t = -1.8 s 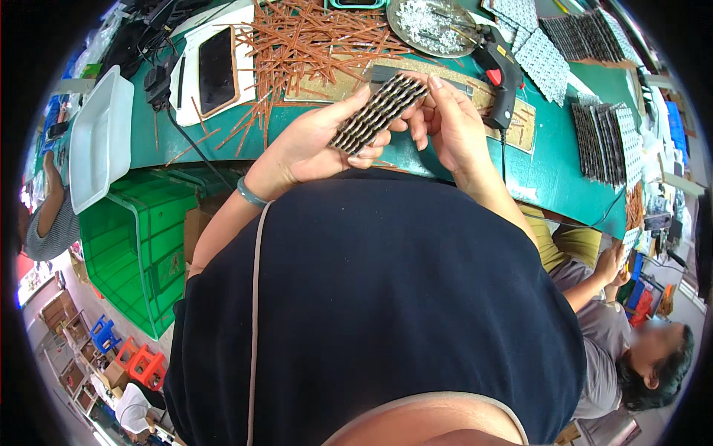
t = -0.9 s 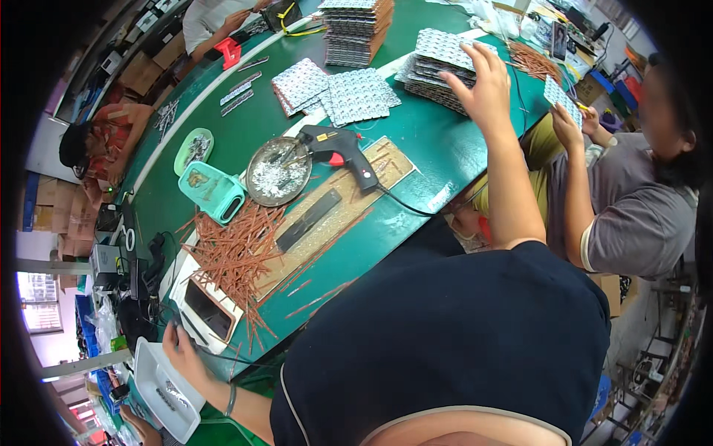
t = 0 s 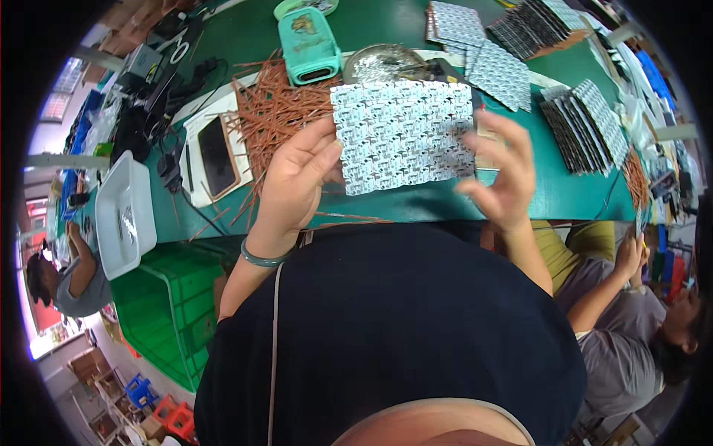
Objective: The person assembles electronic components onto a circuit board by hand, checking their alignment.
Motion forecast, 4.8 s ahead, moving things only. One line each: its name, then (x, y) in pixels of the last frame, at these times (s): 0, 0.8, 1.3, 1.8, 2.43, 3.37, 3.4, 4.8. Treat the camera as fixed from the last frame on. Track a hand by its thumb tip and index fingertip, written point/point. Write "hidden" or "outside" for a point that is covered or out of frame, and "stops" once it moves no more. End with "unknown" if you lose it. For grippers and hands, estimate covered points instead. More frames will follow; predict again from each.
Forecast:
white circuit board panel: (403, 136) (394, 141) (394, 138) (392, 138) (358, 161) (339, 154) (339, 154) (340, 163)
black soldering gun with red trigger: (446, 72) (446, 72) (446, 72) (446, 72) (446, 72) (489, 101) (486, 103) (458, 116)
left hand: (337, 145)/(349, 116) (315, 152)/(327, 118) (310, 151)/(324, 122) (311, 148)/(322, 118) (322, 162)/(321, 137) (309, 153)/(315, 133) stops
right hand: (459, 174)/(471, 136) (476, 139)/(474, 106) (474, 143)/(472, 108) (471, 148)/(473, 113) (452, 142)/(449, 122) (466, 154)/(482, 109) (462, 161)/(479, 115) (443, 168)/(458, 125)

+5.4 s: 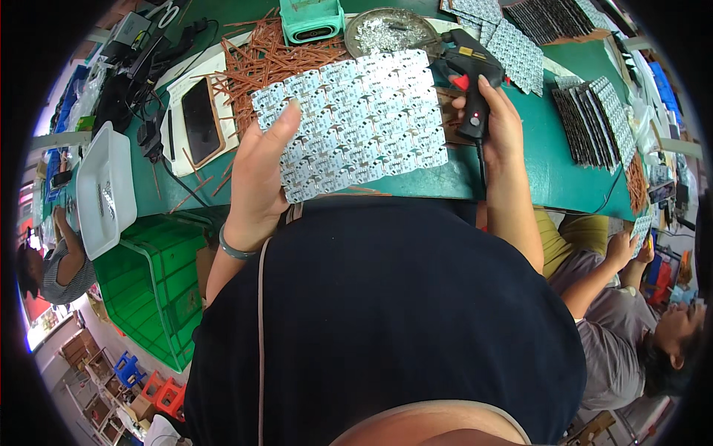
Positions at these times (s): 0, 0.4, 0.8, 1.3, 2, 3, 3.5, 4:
white circuit board panel: (352, 124) (347, 118) (345, 117) (346, 114) (370, 141) (361, 136) (350, 134) (328, 139)
left hand: (295, 110)/(317, 97) (243, 97)/(299, 81) (237, 98)/(296, 82) unknown
right hand: (481, 82)/(472, 82) (475, 90)/(490, 97) (486, 97)/(501, 94) (479, 139)/(449, 106) (427, 118)/(403, 89) (392, 107)/(372, 98) (370, 107)/(370, 106) (359, 143)/(353, 134)

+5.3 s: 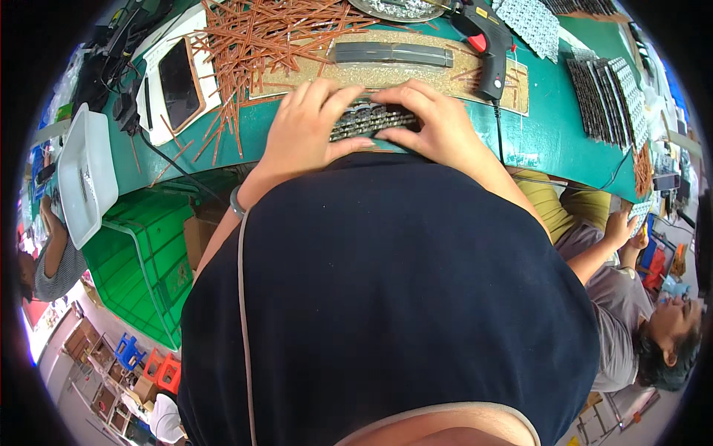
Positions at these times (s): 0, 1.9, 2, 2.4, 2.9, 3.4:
white circuit board panel: (371, 119) (367, 103) (370, 100) (370, 102) (362, 31) hidden
left hand: (364, 143)/(358, 89) (341, 82)/(378, 107) (344, 81)/(379, 107) (343, 84)/(381, 86) (278, 61)/(315, 50) (309, 108)/(309, 101)
right hand: (388, 134)/(380, 98) (433, 48)/(381, 65) (437, 48)/(385, 63) (441, 39)/(381, 68) (377, 23)/(380, 9) unknown

